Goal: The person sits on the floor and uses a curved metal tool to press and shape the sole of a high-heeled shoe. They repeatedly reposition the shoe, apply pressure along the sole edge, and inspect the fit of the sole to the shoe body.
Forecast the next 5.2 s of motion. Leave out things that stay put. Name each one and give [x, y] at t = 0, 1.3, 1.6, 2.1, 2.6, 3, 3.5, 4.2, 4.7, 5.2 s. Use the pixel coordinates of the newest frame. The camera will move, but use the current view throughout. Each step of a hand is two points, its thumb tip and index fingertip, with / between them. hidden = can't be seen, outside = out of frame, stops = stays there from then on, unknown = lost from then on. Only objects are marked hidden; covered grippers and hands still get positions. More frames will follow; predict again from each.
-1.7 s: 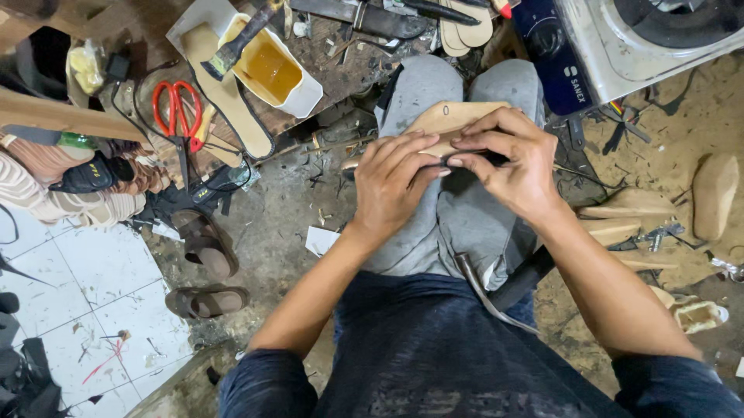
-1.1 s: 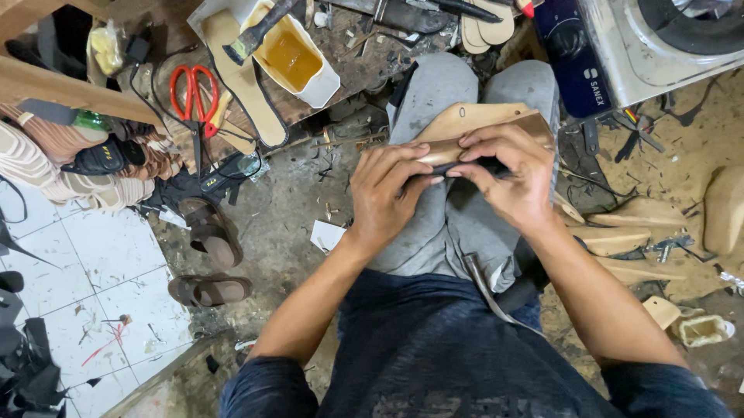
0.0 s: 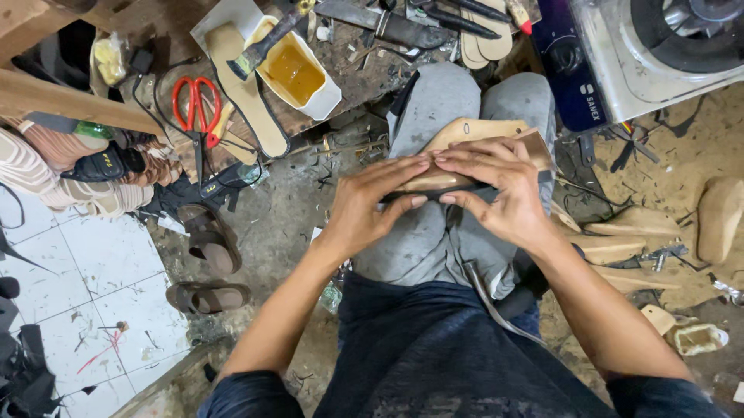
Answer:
brown shoe with black sole on a wooden last: [456, 168] [467, 238] [464, 236] [457, 203] [511, 203] outside outside outside outside outside
left hand: [423, 204]/[424, 165] [480, 239]/[465, 181] [476, 256]/[452, 180] [470, 234]/[444, 164] [464, 167]/[472, 126] [418, 162]/[426, 136] [416, 164]/[425, 142] [420, 163]/[430, 143] stops
right hand: [442, 203]/[441, 162] [474, 203]/[477, 182] [457, 228]/[481, 179] [505, 220]/[489, 186] [525, 238]/[508, 208] outside outside outside outside [738, 19]/[719, 14]

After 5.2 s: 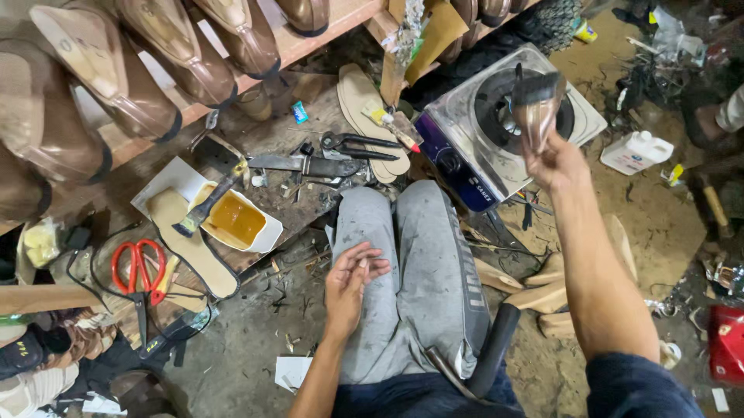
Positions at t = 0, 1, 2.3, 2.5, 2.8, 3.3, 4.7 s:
brown shoe with black sole on a wooden last: [538, 110] [402, 318] [404, 318] [404, 315] [404, 308] [405, 304] [419, 251]
curved metal cobbler's hammer with black handle: [480, 381] [524, 392] [490, 294] [493, 286] [483, 269] [486, 249] [538, 338]
left hand: [364, 262]/[369, 244] [410, 281]/[391, 227] [397, 225]/[425, 254] [396, 224]/[425, 254] [393, 222]/[424, 253] [399, 220]/[429, 250] [436, 191]/[475, 210]
right hand: [545, 122]/[533, 120] [538, 392]/[508, 374] [464, 294]/[456, 284] [458, 290]/[450, 276] [455, 275]/[446, 266] [449, 257]/[447, 246] [502, 315]/[513, 291]

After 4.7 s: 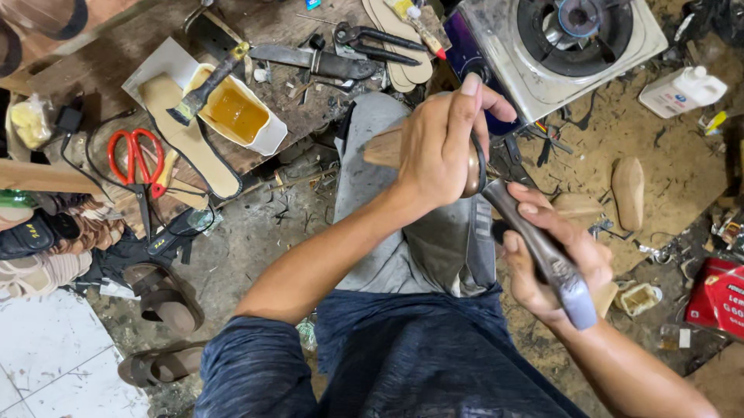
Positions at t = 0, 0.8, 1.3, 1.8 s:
brown shoe with black sole on a wooden last: [436, 157] [420, 176] stops
curved metal cobbler's hammer with black handle: [546, 255] [575, 278] [588, 268] [589, 219]
left hand: [467, 83]/[504, 117] [476, 146]/[495, 180] [480, 163]/[494, 194] [477, 166]/[499, 185]
right hand: [512, 232]/[529, 209] [513, 255]/[515, 230] [528, 252]/[523, 229] [533, 233]/[521, 208]

